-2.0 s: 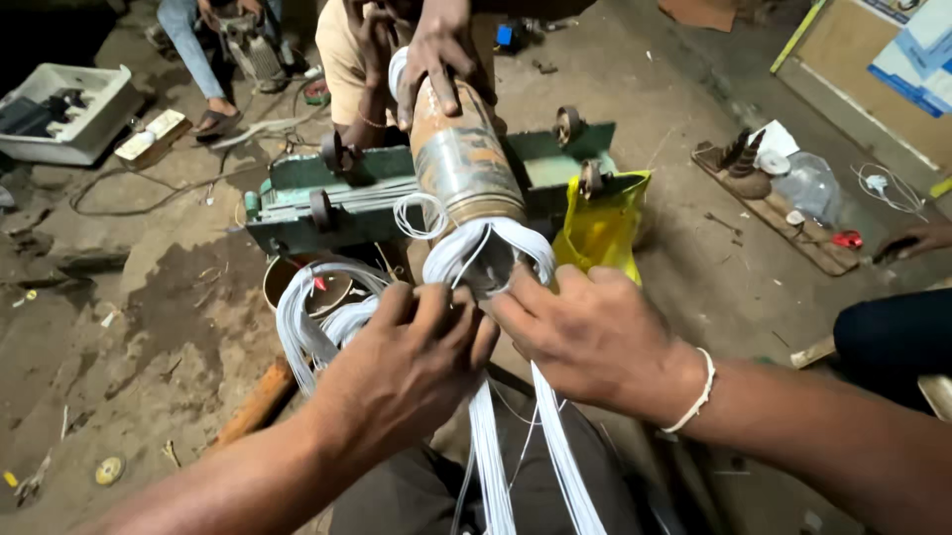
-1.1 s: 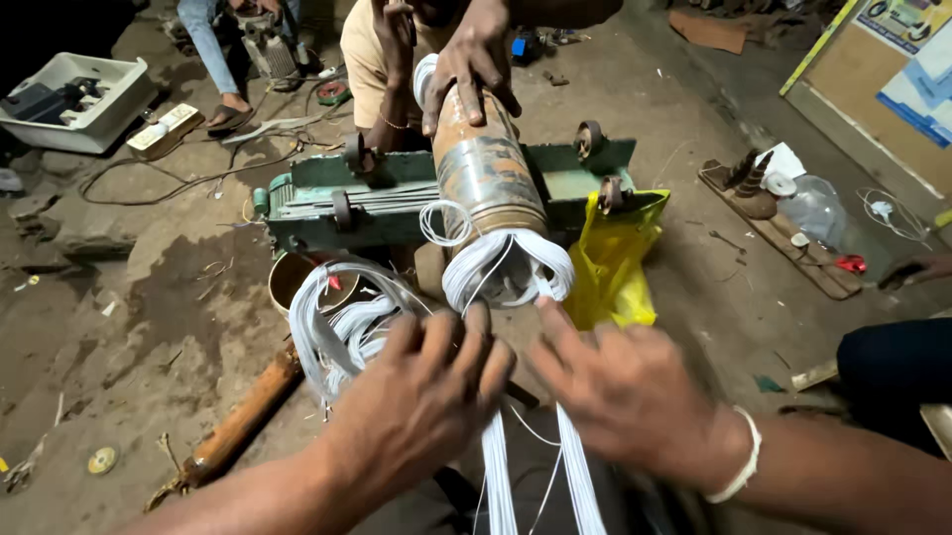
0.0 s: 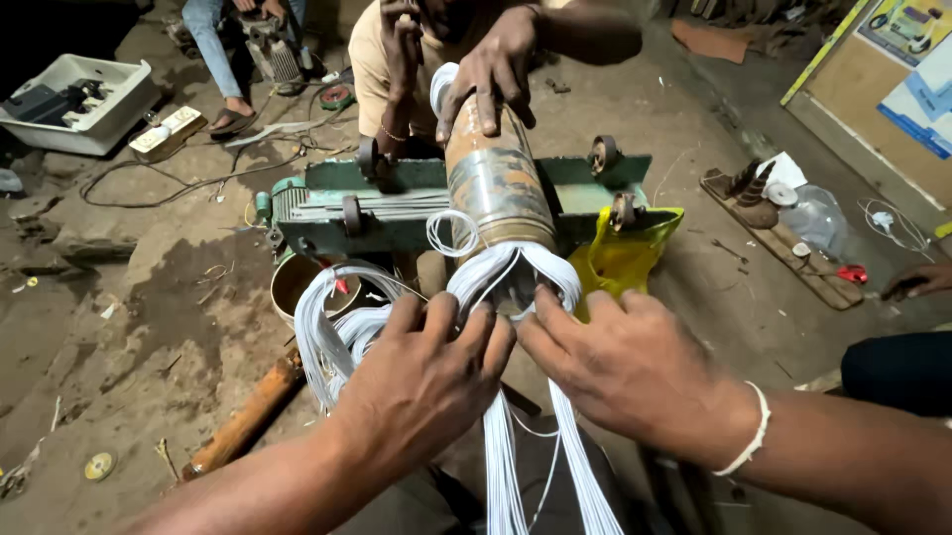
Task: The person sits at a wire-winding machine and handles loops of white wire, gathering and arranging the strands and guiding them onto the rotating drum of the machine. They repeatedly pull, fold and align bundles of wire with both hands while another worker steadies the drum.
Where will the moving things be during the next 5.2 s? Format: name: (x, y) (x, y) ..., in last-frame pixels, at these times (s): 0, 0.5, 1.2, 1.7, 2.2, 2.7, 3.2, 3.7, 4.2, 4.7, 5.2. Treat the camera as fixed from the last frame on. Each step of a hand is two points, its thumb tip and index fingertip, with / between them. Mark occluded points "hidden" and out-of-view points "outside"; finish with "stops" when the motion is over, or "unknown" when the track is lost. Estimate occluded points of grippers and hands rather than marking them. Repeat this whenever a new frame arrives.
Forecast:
long white wire coil: (564, 421) (577, 470) (582, 481) (565, 417) (549, 419) (538, 428) (527, 354) (538, 370) (526, 332) hidden hidden
left hand: (485, 376)/(488, 323) (482, 418)/(489, 366) (478, 416)/(488, 359) (465, 362)/(481, 310) (457, 383)/(477, 320) (490, 409)/(503, 335) (475, 376)/(491, 318) (497, 400)/(509, 334) (484, 354)/(501, 316) (489, 346)/(492, 319) (493, 342)/(492, 317)
right hand: (571, 376)/(529, 320) (588, 398)/(558, 352) (584, 406)/(558, 359) (570, 361)/(536, 320) (575, 382)/(545, 336) (585, 404)/(557, 354) (574, 356)/(550, 319) (567, 392)/(544, 330) (563, 339)/(538, 306) (548, 331)/(543, 319) (549, 326)/(554, 322)

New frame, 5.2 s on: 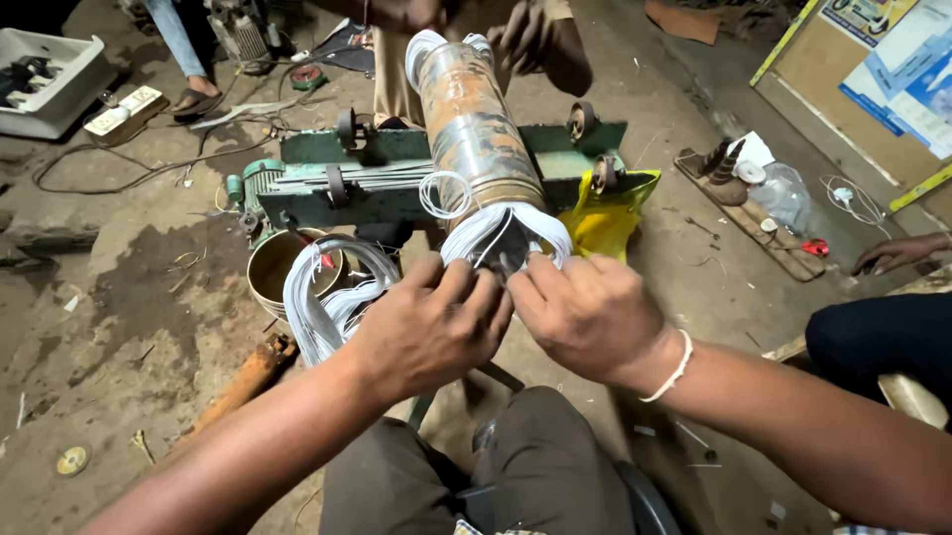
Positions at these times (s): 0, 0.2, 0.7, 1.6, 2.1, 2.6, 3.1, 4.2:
long white wire coil: hidden hidden (507, 288) (482, 288) (466, 290) (505, 284) stops
thin white insulating strip: hidden hidden hidden hidden hidden (703, 416) (625, 376) (588, 364)
left hand: (478, 313)/(477, 289) (484, 313)/(490, 286) (296, 139)/(299, 127) (297, 162)/(300, 153) (74, 209)/(84, 201) (497, 352)/(498, 305) (519, 299)/(522, 238) (538, 302)/(543, 250)
right hand: (533, 295)/(538, 291) (532, 291)/(530, 276) (527, 298)/(530, 275) (510, 310)/(512, 278) (508, 309)/(489, 257) (634, 398)/(612, 377) (572, 314)/(571, 288) (554, 304)/(554, 278)

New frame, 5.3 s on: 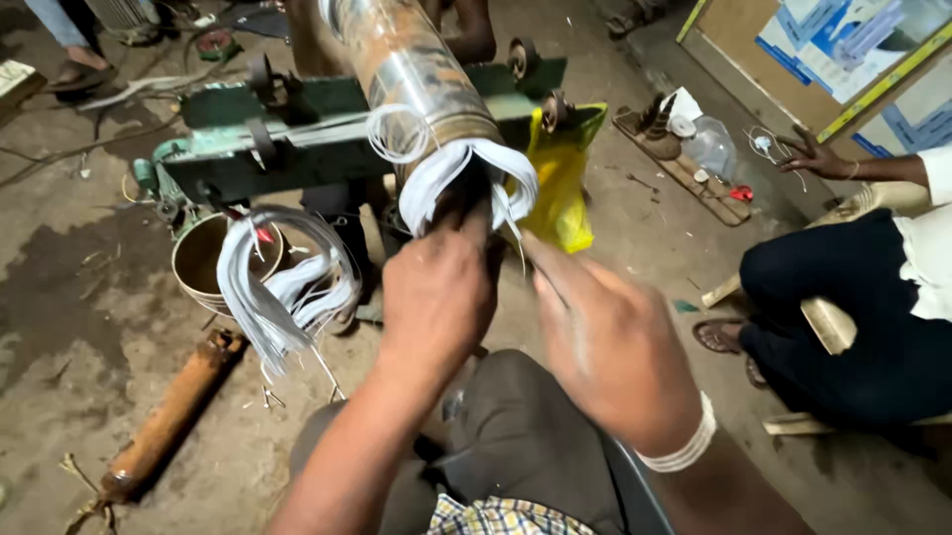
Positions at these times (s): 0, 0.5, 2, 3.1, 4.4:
left hand: (489, 246)/(483, 195) (467, 242)/(470, 197) (491, 238)/(474, 197) (217, 125)/(213, 110) (438, 370)/(445, 359)
right hand: (538, 284)/(529, 239) (484, 215)/(479, 186) unknown

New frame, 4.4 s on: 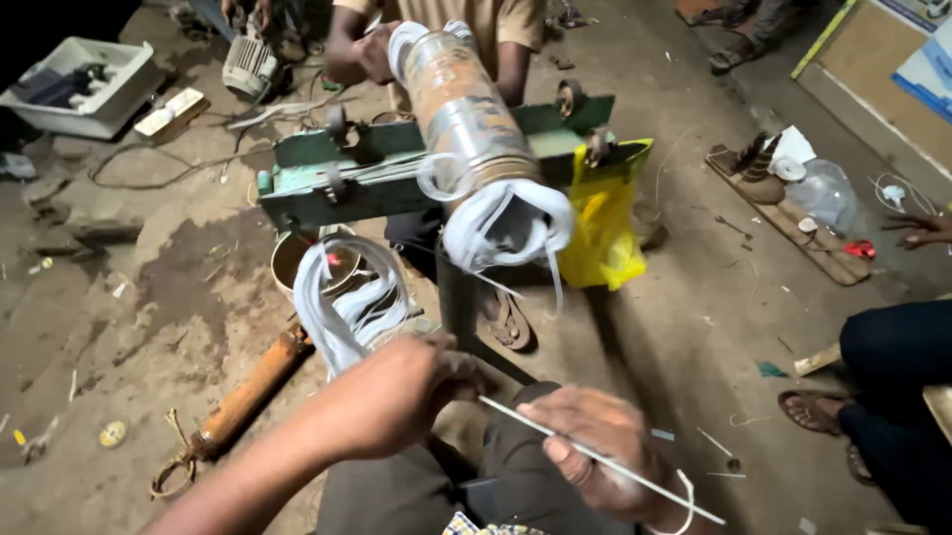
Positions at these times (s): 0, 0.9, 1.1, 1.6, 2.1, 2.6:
thin white insulating strip: (595, 456) (501, 350) (503, 352) (485, 350) (436, 348) hidden
left hand: (467, 389)/(476, 380) (390, 303)/(419, 249) (387, 300)/(412, 255) (384, 301)/(412, 258) (386, 306)/(383, 272) (391, 287)/(361, 245)
right hand: (553, 444)/(538, 416) (465, 288)/(469, 259) (465, 295)/(465, 265) (460, 303)/(458, 268) (435, 346)/(449, 267) (417, 317)/(438, 267)

